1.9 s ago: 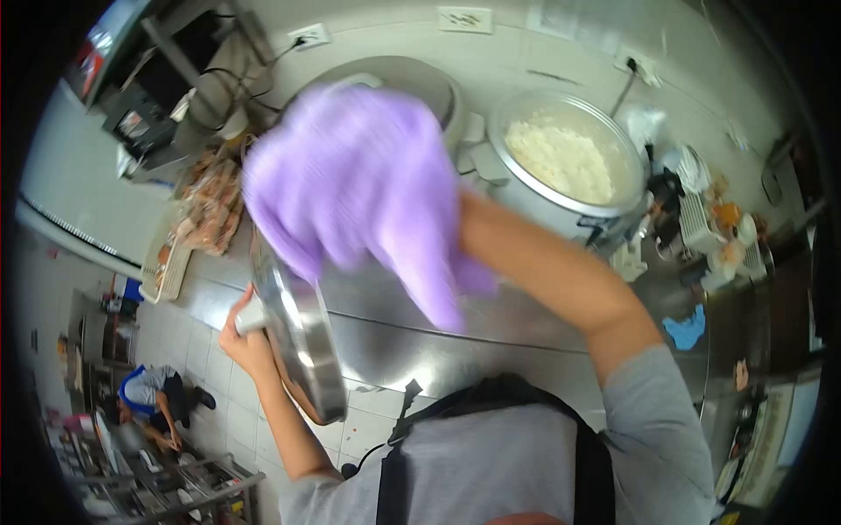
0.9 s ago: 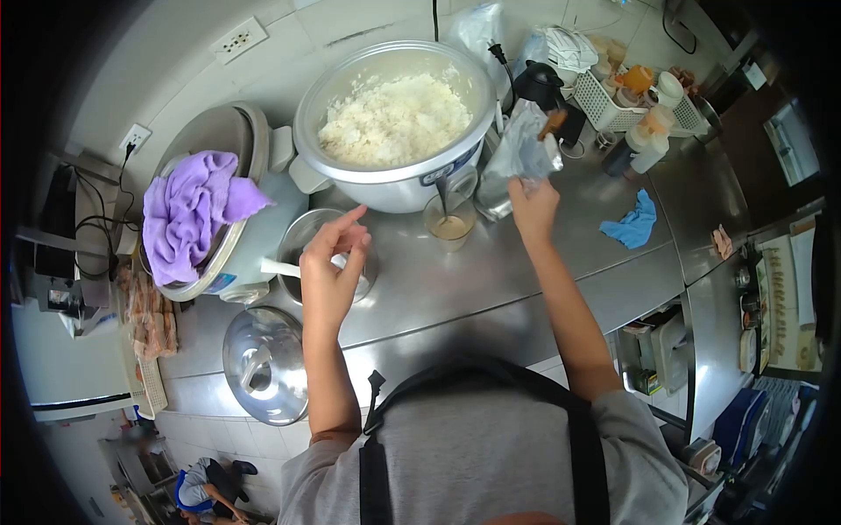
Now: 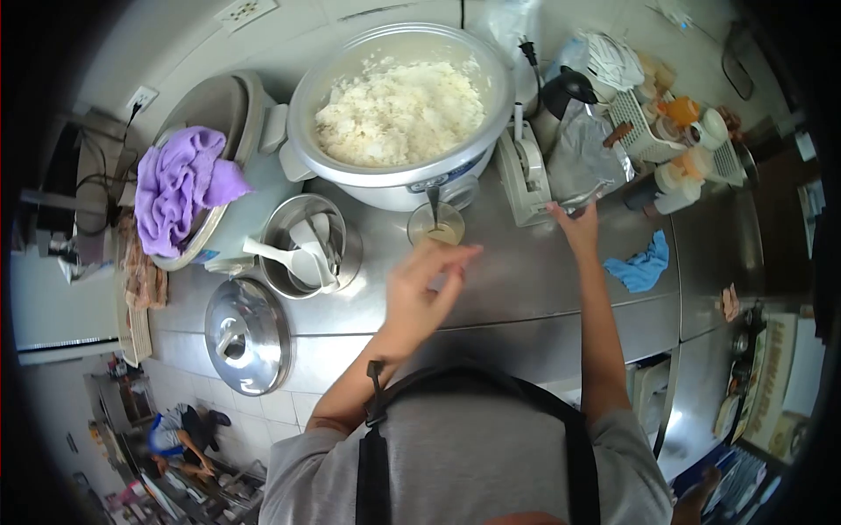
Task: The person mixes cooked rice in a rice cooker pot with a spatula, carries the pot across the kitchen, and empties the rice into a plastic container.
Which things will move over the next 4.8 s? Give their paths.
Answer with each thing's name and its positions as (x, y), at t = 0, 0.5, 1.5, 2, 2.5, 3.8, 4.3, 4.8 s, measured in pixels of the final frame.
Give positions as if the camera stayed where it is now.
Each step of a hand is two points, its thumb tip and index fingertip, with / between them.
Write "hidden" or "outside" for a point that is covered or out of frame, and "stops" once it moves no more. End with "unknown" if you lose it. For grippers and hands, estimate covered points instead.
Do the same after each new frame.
silver foil bag: (586, 157) (574, 175) stops
metal inner pot of cooked rice: (399, 108) (399, 105) (377, 77) (533, 345) (537, 351) (526, 362) (526, 362) (539, 355)
white plastic rice spatula: (313, 249) (313, 249) (313, 249) (313, 249) (313, 249) (399, 299) (607, 346) (591, 324)
left hand: (457, 265)/(472, 251) (336, 176)/(314, 172) (242, 107)/(232, 83) (361, 388)/(365, 350) (435, 379)/(440, 339) (353, 436)/(362, 440) (463, 381)/(479, 373) (469, 313)/(493, 295)
right hand: (555, 201)/(573, 185) (548, 219)/(574, 192) (522, 43)/(521, 32) (660, 424)/(670, 398) (607, 398)/(616, 381) (352, 367)/(335, 354) (601, 402)/(623, 386) (589, 354)/(593, 353)

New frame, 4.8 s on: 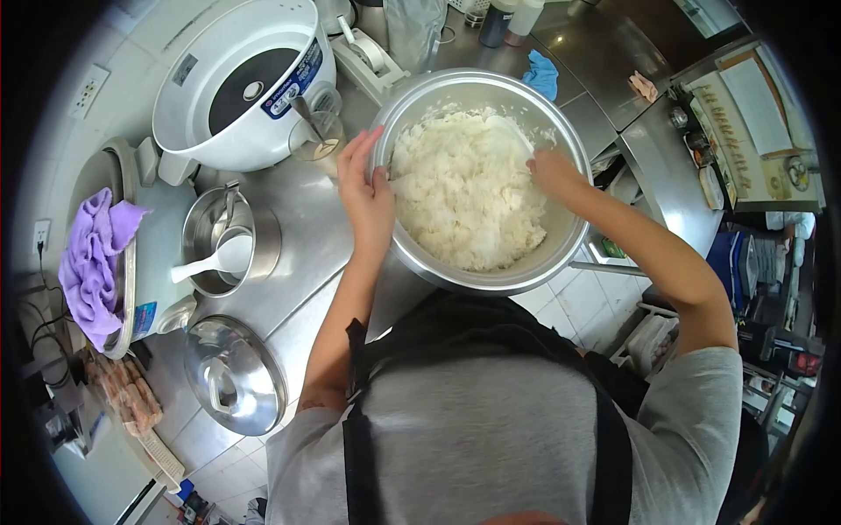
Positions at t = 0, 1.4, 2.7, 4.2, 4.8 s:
white plastic rice spatula: (520, 152) (513, 179) (525, 183) (546, 123) (504, 156)
left hand: (379, 171)/(384, 132) (389, 179)/(358, 146) (390, 191)/(357, 148) (399, 205)/(385, 183) (400, 199)/(384, 179)
right hand: (532, 163)/(536, 164) (520, 198)/(527, 199) (532, 202)/(538, 206) (553, 123)/(562, 125) (502, 162)/(505, 161)

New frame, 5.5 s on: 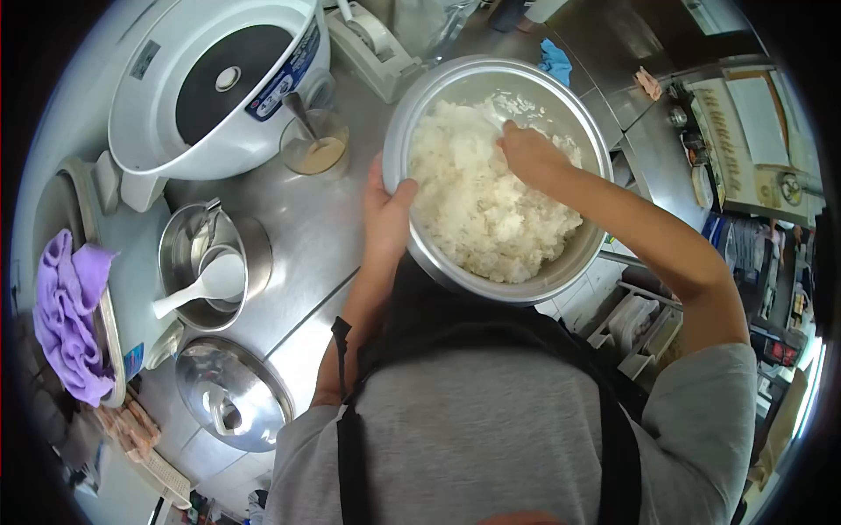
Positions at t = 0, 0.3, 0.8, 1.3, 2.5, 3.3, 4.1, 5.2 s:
white plastic rice spatula: (501, 126) (507, 150) (528, 126) (519, 141) (518, 108) (510, 113) (496, 125) (526, 171)
left hand: (414, 185)/(397, 148) (410, 188)/(400, 153) (413, 190)/(401, 155) (414, 192)/(400, 156) (414, 197)/(400, 161) (414, 196)/(398, 161) (419, 203)/(403, 168) (413, 213)/(371, 171)
right hand: (509, 147)/(512, 142) (550, 168)/(540, 155) (526, 131)/(529, 130) (493, 150)/(496, 146) (522, 105)/(519, 102) (508, 112)/(511, 106) (497, 123)/(498, 119) (535, 191)/(533, 181)

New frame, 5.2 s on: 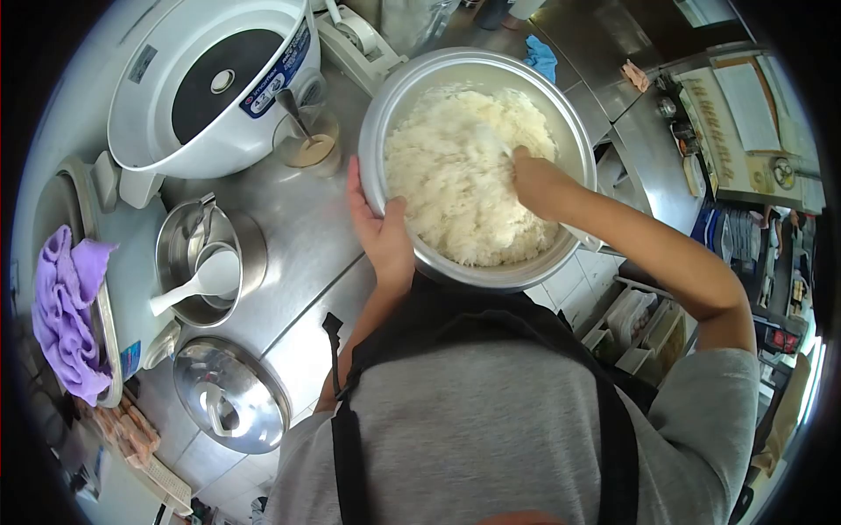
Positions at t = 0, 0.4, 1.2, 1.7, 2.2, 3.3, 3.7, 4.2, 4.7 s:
metal inner pot of cooked rice: (477, 169) (468, 167) (461, 153) (468, 164) (470, 169) (467, 166) (465, 169) (465, 162) (464, 155)
white plastic rice spatula: (513, 160) (544, 104) (473, 119) (488, 90) (496, 131) (483, 136) (489, 79) (484, 110) (453, 102)
left hand: (401, 202)/(360, 162) (379, 198)/(345, 169) (384, 190)/(360, 156) (388, 196)/(367, 162) (392, 195)/(369, 161) (390, 195)/(368, 162) (392, 199)/(366, 164) (389, 198)/(366, 166) (384, 192)/(354, 161)
right hand: (522, 179)/(520, 169) (571, 113)/(570, 106) (517, 129)/(518, 129) (501, 86)/(506, 84) (503, 124)/(507, 123) (477, 137)/(485, 129) (497, 81)/(494, 78) (488, 112)/(486, 104) (451, 102)/(457, 97)

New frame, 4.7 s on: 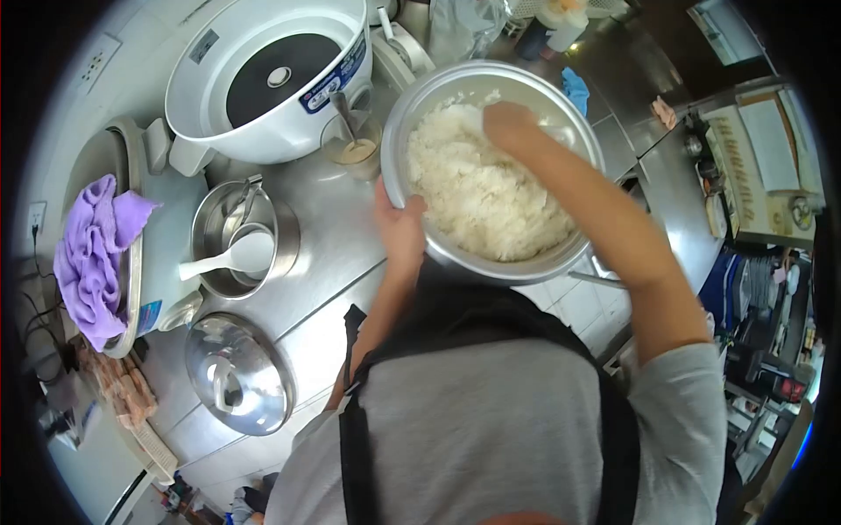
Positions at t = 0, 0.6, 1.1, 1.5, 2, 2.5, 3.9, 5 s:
white plastic rice spatula: (489, 123) (527, 107) (525, 113) (554, 139) (536, 172) (569, 138) (509, 150) (468, 121)
left hand: (419, 195)/(395, 165) (424, 206)/(388, 179) (423, 195)/(400, 158) (433, 224)/(407, 190) (436, 223)/(408, 188) (419, 196)/(379, 166) (428, 201)/(411, 170) (427, 203)/(412, 172)
right hand: (487, 123)/(493, 120) (529, 106)/(532, 108) (527, 111)/(537, 106) (570, 157)/(572, 153) (524, 167)/(524, 171) (582, 145)/(579, 143) (570, 152)/(557, 140) (483, 108)/(483, 104)

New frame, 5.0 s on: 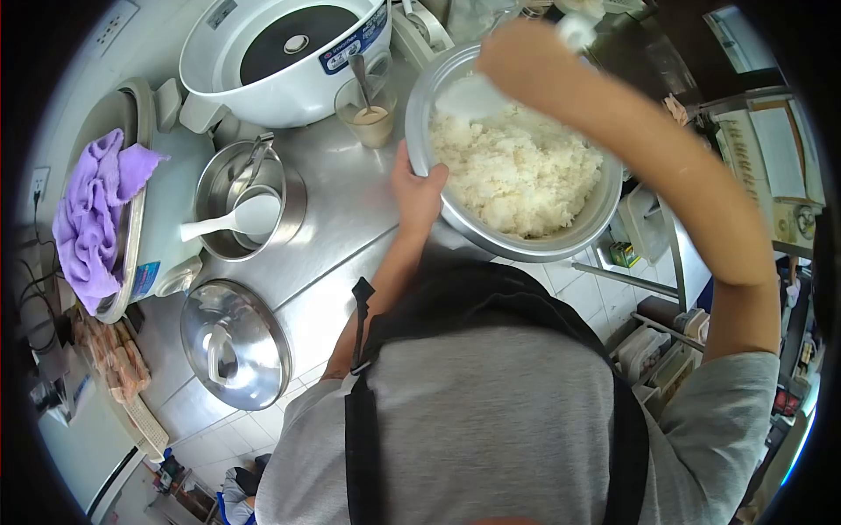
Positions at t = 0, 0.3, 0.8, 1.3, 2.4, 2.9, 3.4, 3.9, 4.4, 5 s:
white plastic rice spatula: (489, 85) (511, 103) (488, 119) (492, 105) (590, 158) (540, 153) (576, 130) (515, 101) (524, 139) (568, 155)
left hand: (442, 166)/(428, 136) (443, 165)/(429, 135) (443, 165)/(430, 135) (441, 165)/(427, 136) (432, 152)/(398, 116) (451, 194)/(416, 150) (453, 185)/(427, 142) (455, 184)/(426, 145) (455, 183)/(420, 149) (452, 185)/(420, 148)
right hand: (504, 73)/(504, 71) (532, 103)/(519, 95) (494, 109)/(497, 109) (500, 103)/(498, 100) (601, 167)/(602, 161) (563, 177)/(562, 172) (594, 136)/(596, 132) (537, 116)/(533, 111) (548, 146)/(539, 136) (584, 167)/(582, 165)

